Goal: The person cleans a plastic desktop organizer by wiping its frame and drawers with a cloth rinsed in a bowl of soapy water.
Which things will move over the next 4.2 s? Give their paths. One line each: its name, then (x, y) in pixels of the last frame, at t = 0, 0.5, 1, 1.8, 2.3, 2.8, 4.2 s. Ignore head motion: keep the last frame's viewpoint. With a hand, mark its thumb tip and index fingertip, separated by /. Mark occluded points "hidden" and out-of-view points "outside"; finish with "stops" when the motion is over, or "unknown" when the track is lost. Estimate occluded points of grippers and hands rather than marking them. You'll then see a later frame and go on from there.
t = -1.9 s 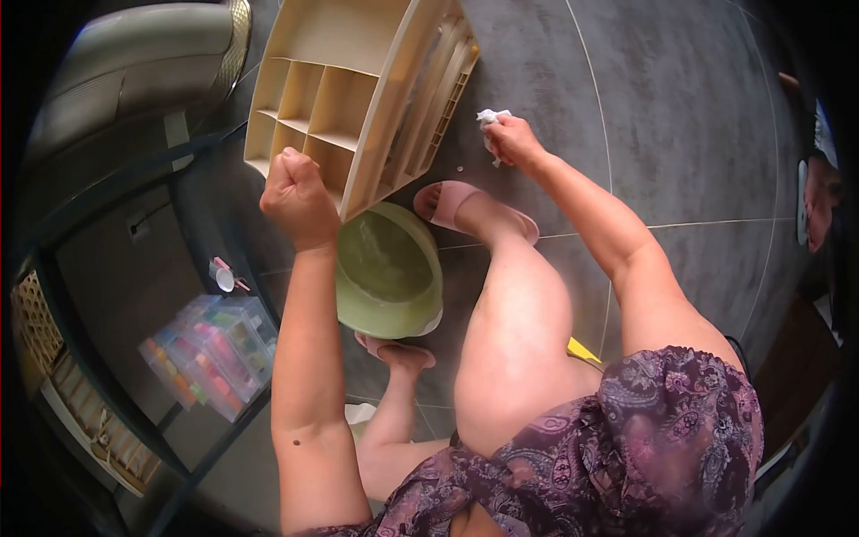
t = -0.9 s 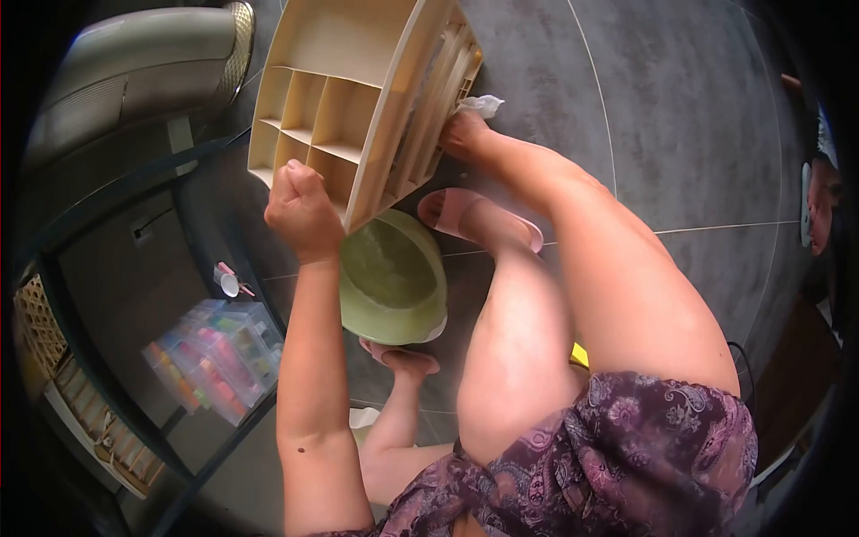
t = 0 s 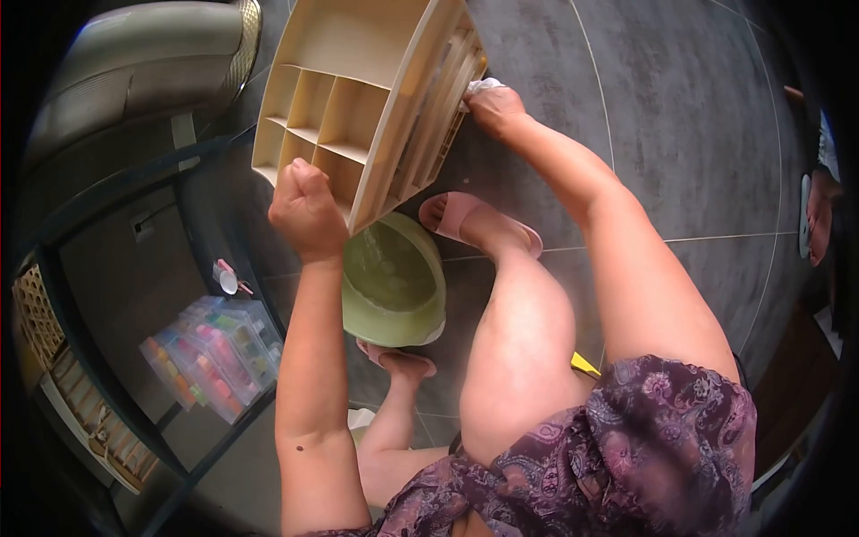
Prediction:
beige plastic desktop organizer: (370, 99) (370, 96) (371, 95) (371, 94) (371, 92) (367, 93) (351, 141)
white cloth: (482, 90) (486, 90) (493, 85) (497, 66) (498, 66) (487, 82) (379, 300)
left hand: (302, 161)/(318, 182) (302, 163)/(318, 182) (303, 164)/(319, 184) (303, 163)/(319, 187) (303, 162)/(319, 186) (300, 162)/(319, 186) (366, 311)/(367, 294)
right hand: (478, 106)/(476, 103) (481, 119)/(476, 113) (468, 107)/(464, 106) (487, 90)/(479, 84) (482, 85)/(481, 79) (486, 80)/(487, 92) (380, 259)/(383, 262)

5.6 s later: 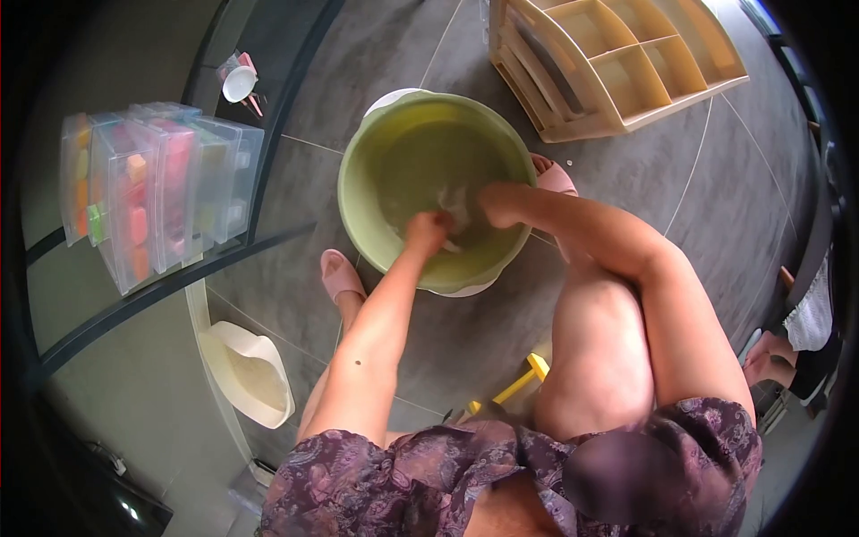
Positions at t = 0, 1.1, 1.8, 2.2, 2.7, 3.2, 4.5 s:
white cloth: (454, 213) (448, 218) (440, 218) (457, 215) (452, 243) (438, 222) (447, 205)
left hand: (442, 219)/(438, 213) (432, 213)/(432, 210) (437, 208)/(450, 206) (435, 224)/(438, 224) (436, 211)/(451, 201) (413, 209)/(438, 198) (440, 194)/(451, 204)
right hand: (498, 217)/(495, 216) (475, 168)/(471, 161) (425, 251)/(435, 250) (481, 196)/(479, 193) (437, 218)/(443, 215) (448, 219)/(451, 207) (447, 192)/(455, 182)

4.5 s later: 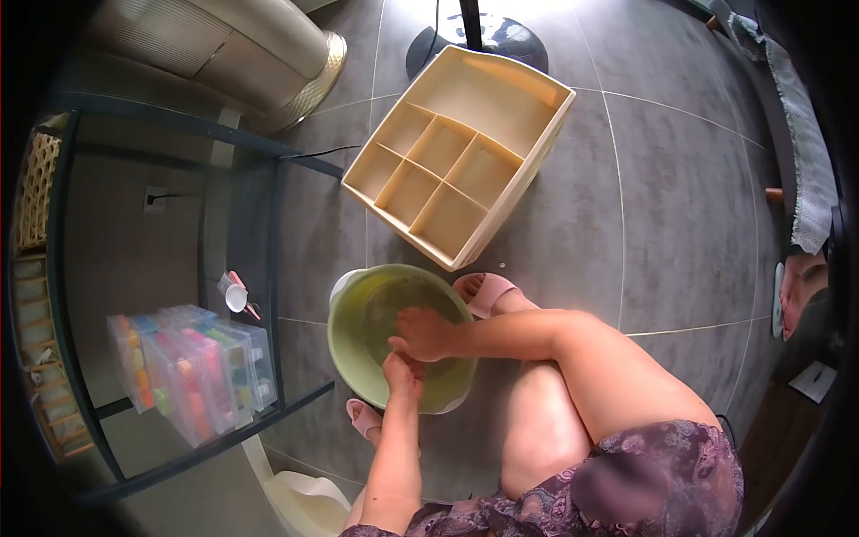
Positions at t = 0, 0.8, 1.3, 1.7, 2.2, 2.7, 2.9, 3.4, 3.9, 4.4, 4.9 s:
white cloth: (401, 349) (351, 396) (320, 429) (309, 441) (293, 433) (274, 489) (281, 501) (275, 519) (292, 491) (284, 500) (284, 480)
left hand: (395, 342)/(405, 347) (364, 403)/(348, 374) (332, 448)/(303, 422) (305, 477)/(309, 466) (301, 463)/(308, 457) (291, 460)/(299, 443) (283, 474)/(293, 465) (277, 505)/(275, 502) (255, 478)/(255, 453) (263, 502)/(245, 472) (269, 488)/(224, 458)
right hand: (395, 342)/(402, 330) (366, 398)/(365, 384) (308, 411)/(325, 396) (285, 382)/(293, 379) (252, 404)/(262, 397) (281, 533)/(268, 529) outside (274, 490)/(268, 464) (260, 472)/(273, 452) (270, 455)/(267, 445) (274, 435)/(267, 418)

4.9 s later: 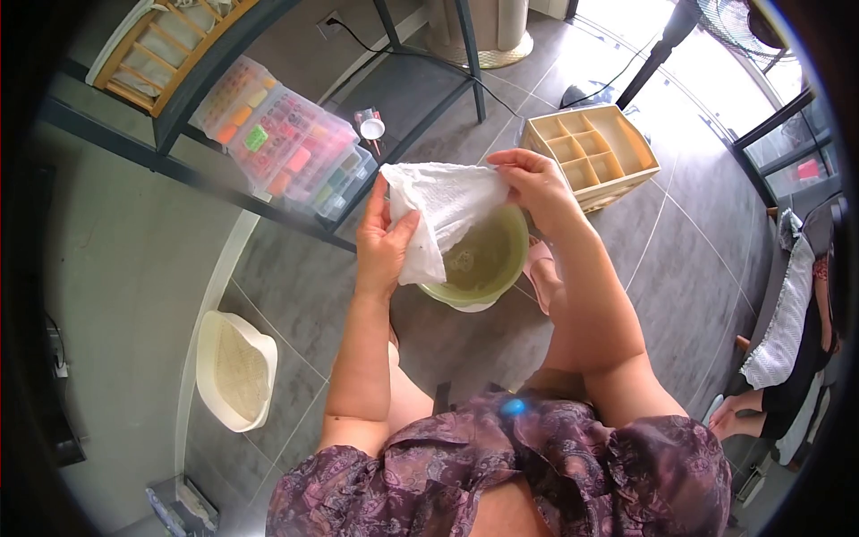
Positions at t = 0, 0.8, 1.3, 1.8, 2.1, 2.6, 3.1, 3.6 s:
white cloth: (436, 212) (424, 219) (404, 224) (433, 225) (429, 219) (426, 194) (400, 191) (425, 187)
left hand: (415, 212)/(385, 172) (405, 205)/(376, 177) (392, 207)/(355, 178) (412, 218)/(386, 182) (431, 219)/(400, 182) (411, 200)/(416, 183) (366, 194)/(368, 166) (380, 194)/(373, 168)
right hand: (499, 167)/(489, 161) (455, 207)/(447, 198) (477, 190)/(472, 197) (468, 194)/(456, 197) (451, 198)/(451, 185) (431, 226)/(441, 198) (439, 231)/(447, 209) (492, 172)/(481, 183)

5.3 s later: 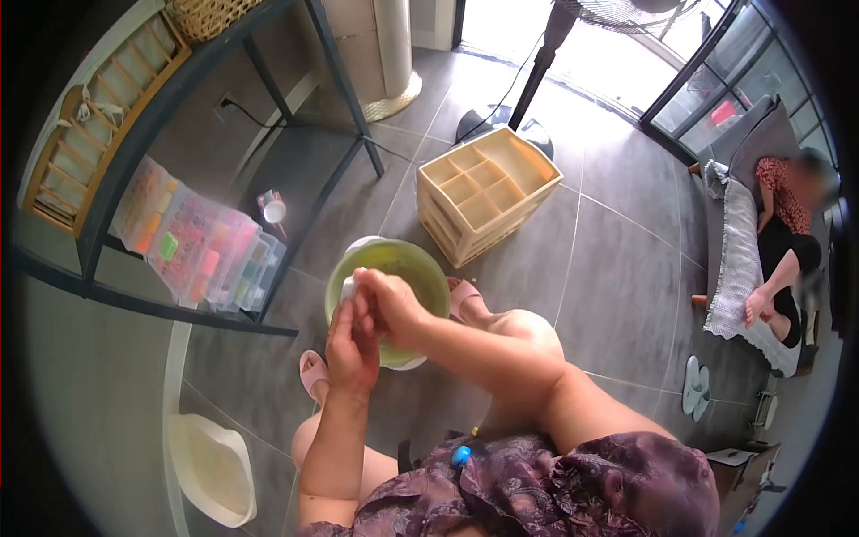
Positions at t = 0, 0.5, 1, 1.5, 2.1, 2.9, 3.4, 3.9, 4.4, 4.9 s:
white cloth: (349, 289) (345, 300) (350, 304) (387, 289) (496, 222) (472, 201) (478, 194) (484, 188) (489, 181) (442, 208)
left hand: (340, 300)/(358, 298) (327, 301)/(337, 286) (328, 302)/(339, 289) (372, 284)/(382, 272) (430, 250)/(437, 250) (434, 230)/(433, 215) (447, 223)/(455, 202) (448, 228)/(455, 201) (447, 226)/(454, 201) (446, 212)/(437, 194)
right hand: (360, 271)/(361, 306) (448, 214)/(464, 227) (478, 220)/(478, 225) (518, 225)/(528, 214) (499, 214)/(502, 209) (483, 197)/(480, 196) (482, 208)/(476, 205) (483, 212)/(478, 216) (508, 182)/(495, 180) (513, 215)/(514, 195)

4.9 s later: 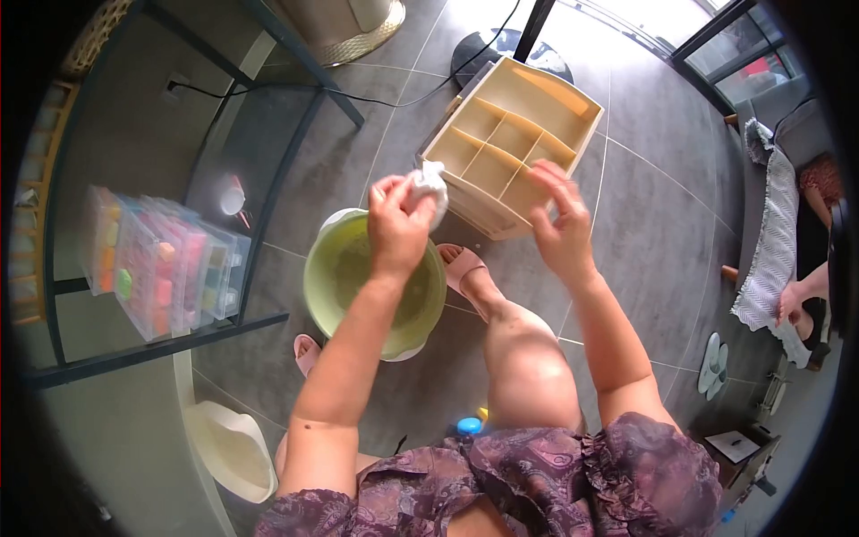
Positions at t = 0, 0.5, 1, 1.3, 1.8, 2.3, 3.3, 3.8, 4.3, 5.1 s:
beige plastic desktop organizer: (511, 145) (519, 145) (484, 148) (481, 147) (480, 146) (479, 147) (527, 147) stops
white cloth: (427, 192) (440, 190) (452, 188) (431, 145) (546, 148) (507, 177) (439, 230) (491, 226) (469, 239) (449, 195)
left hand: (433, 198)/(419, 172) (456, 140)/(453, 139) (458, 175)/(454, 173) (423, 131)/(429, 129) (543, 156)/(537, 151) (537, 159)/(535, 156) (427, 228)/(428, 220) (482, 217)/(475, 178) (459, 227)/(454, 204) (442, 193)/(437, 180)
right hand: (533, 208)/(535, 175) (548, 195)/(584, 166) (552, 192)/(570, 149) (549, 185)/(564, 150) (545, 186)/(543, 169) (546, 187)/(546, 165) (597, 151)/(585, 140) (596, 151)/(586, 140) (590, 153)/(582, 147) (593, 152)/(585, 148)

